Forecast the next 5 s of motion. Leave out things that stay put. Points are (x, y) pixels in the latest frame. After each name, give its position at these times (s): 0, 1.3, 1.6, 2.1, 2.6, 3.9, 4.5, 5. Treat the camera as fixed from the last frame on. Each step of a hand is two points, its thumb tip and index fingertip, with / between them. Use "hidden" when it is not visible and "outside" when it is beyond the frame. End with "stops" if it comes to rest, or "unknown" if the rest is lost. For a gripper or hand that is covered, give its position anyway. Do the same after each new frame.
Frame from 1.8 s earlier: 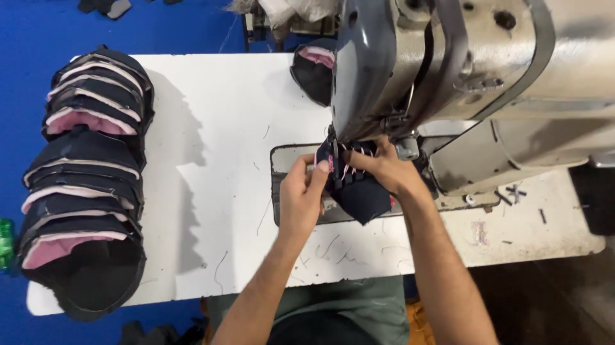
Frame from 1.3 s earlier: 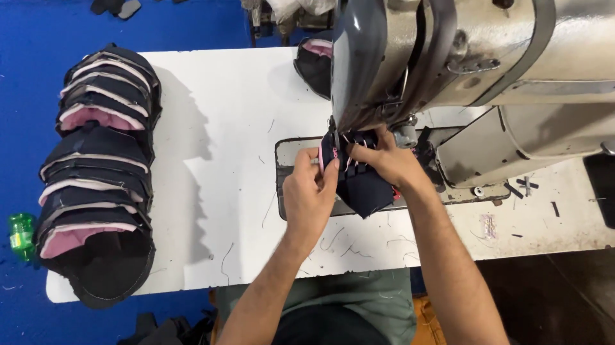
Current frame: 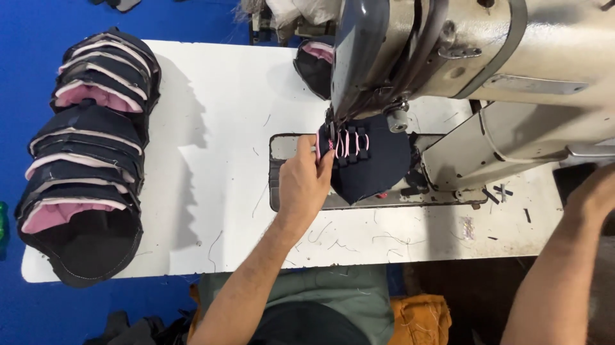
navy shoe upper with pink laces and lining: (365, 160) (352, 159) (348, 162) (347, 156) (347, 156) (340, 146) (342, 146) (344, 143)
right hand: (589, 152)/(610, 135) (344, 143)/(356, 106) (345, 142)/(357, 113) (345, 139)/(355, 113) (346, 138)/(355, 114) (348, 155)/(344, 138) (347, 161)/(339, 145) (352, 167)/(337, 147)

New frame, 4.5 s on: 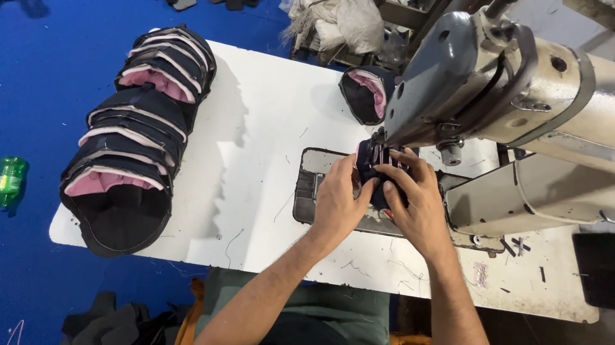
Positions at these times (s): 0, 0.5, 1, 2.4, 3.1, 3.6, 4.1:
navy shoe upper with pink laces and lining: (382, 169) (383, 168) (382, 169) (384, 165) (396, 168) (389, 155) (322, 121)
left hand: (373, 181)/(359, 156) (373, 182)/(360, 156) (371, 179)/(363, 157) (377, 162)/(365, 143) (375, 169)/(359, 145) (380, 105)/(388, 92) (300, 119)/(287, 126)
right hand: (386, 184)/(380, 167) (390, 190)/(379, 170) (370, 203)/(378, 167) (390, 188)/(395, 154) unknown

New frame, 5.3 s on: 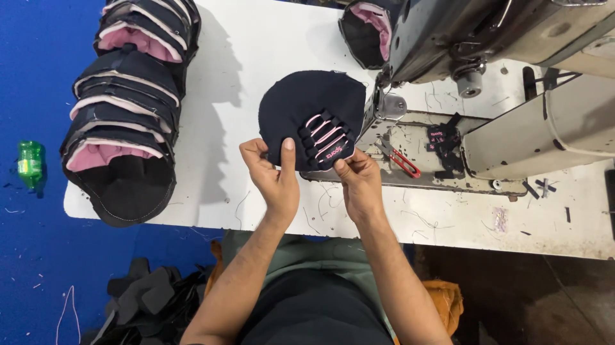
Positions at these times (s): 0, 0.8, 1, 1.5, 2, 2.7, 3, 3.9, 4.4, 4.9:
navy shoe upper with pink laces and lining: (312, 120) (339, 86) (349, 87) stops
navy shoe upper with pink laces and lining: (119, 179) (119, 179) (119, 179) (106, 181) (116, 189) (331, 191) (323, 198) (318, 204) (314, 204) (310, 198)
left hand: (288, 143)/(270, 148) (303, 77)/(284, 70) (289, 127)/(258, 108) (176, 151)/(122, 142) (188, 183)/(122, 183) (314, 194)/(318, 180) (305, 189)/(310, 177) (308, 186)/(300, 177) (305, 186)/(297, 176) (304, 181)/(287, 166)
right hand: (334, 160)/(333, 155) (323, 174)/(322, 177) (321, 176)/(320, 181) (317, 181)/(316, 185) (319, 179)/(318, 182) (352, 207)/(365, 183) (332, 218)/(341, 192) (337, 215)/(350, 190) (347, 211)/(356, 187) (407, 169)/(407, 163)

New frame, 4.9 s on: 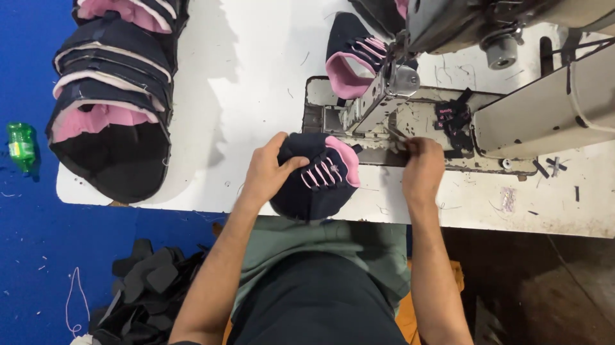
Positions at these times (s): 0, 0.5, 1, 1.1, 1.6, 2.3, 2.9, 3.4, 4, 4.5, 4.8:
navy shoe upper with pink laces and lining: (313, 176) (306, 172) (303, 175) (303, 175) (299, 172) (298, 173) (301, 172) (301, 172) (312, 176) (322, 181) (321, 192)
red thread snips: (404, 142) (364, 180) (360, 181) (360, 176) (335, 170) (331, 172) (331, 173) (338, 173) (430, 167) stops
left hand: (306, 159)/(288, 144) (331, 180)/(320, 159) (320, 171)/(316, 171) (316, 171)/(312, 170) (310, 171)/(307, 167) (312, 174)/(309, 170) (311, 171)/(308, 169) (305, 182)/(305, 183) (283, 153)/(267, 140) (320, 159)/(294, 160) (322, 167)/(314, 172)
right hand: (415, 146)/(415, 139) (343, 179)/(346, 164) (345, 180)/(343, 171) (352, 181)/(349, 169) (336, 180)/(342, 167) (333, 176)/(339, 173) (331, 179)/(340, 174) (334, 178)/(342, 171) (388, 180)/(391, 165) (341, 190)/(350, 168) (341, 202)/(349, 184)

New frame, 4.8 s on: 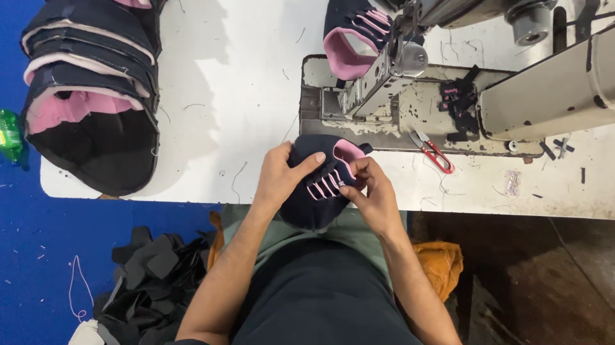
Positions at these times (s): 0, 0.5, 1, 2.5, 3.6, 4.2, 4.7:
navy shoe upper with pink laces and lining: (319, 180) (322, 184) (312, 160) (333, 82) (333, 82) (333, 82) (329, 71)
small black label with pink lettering: hidden hidden hidden (460, 101) (344, 176) (348, 191) (358, 150)
left hand: (320, 155)/(311, 160) (323, 162)/(321, 163) (311, 135)/(291, 137) (303, 165)/(287, 147) (336, 177)/(337, 177) (345, 187)/(342, 181) (363, 96)/(369, 90)
right hand: (339, 190)/(348, 173) (343, 190)/(349, 176) (331, 170)/(341, 148) (451, 101)/(460, 94) (354, 169)/(353, 169) (393, 134)/(390, 112) (382, 92)/(374, 89)

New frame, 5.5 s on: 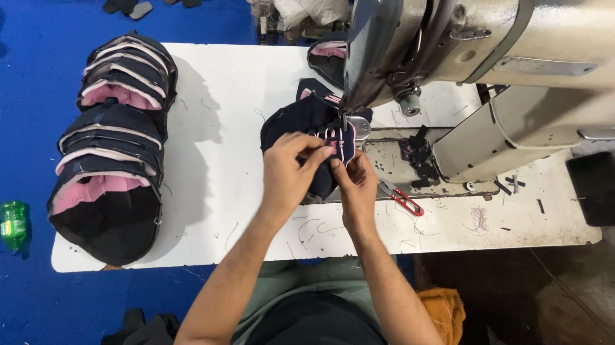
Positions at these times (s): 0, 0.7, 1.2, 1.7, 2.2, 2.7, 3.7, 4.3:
navy shoe upper with pink laces and lining: (307, 146) (303, 144) (305, 145) (320, 154) (321, 156) (321, 154) (321, 149) (322, 154)
left hand: (326, 148)/(321, 144) (335, 147)/(329, 145) (337, 147)/(332, 141) (335, 144)/(310, 109) (336, 140)/(309, 108) (336, 142)/(309, 105) (333, 137)/(309, 97) (336, 140)/(311, 100)
right hand: (335, 160)/(338, 153) (344, 158)/(337, 158) (343, 155)/(337, 161) (345, 158)/(339, 169) (345, 153)/(338, 161) (344, 153)/(339, 161) (526, 130)/(578, 127) (378, 154)/(362, 160)

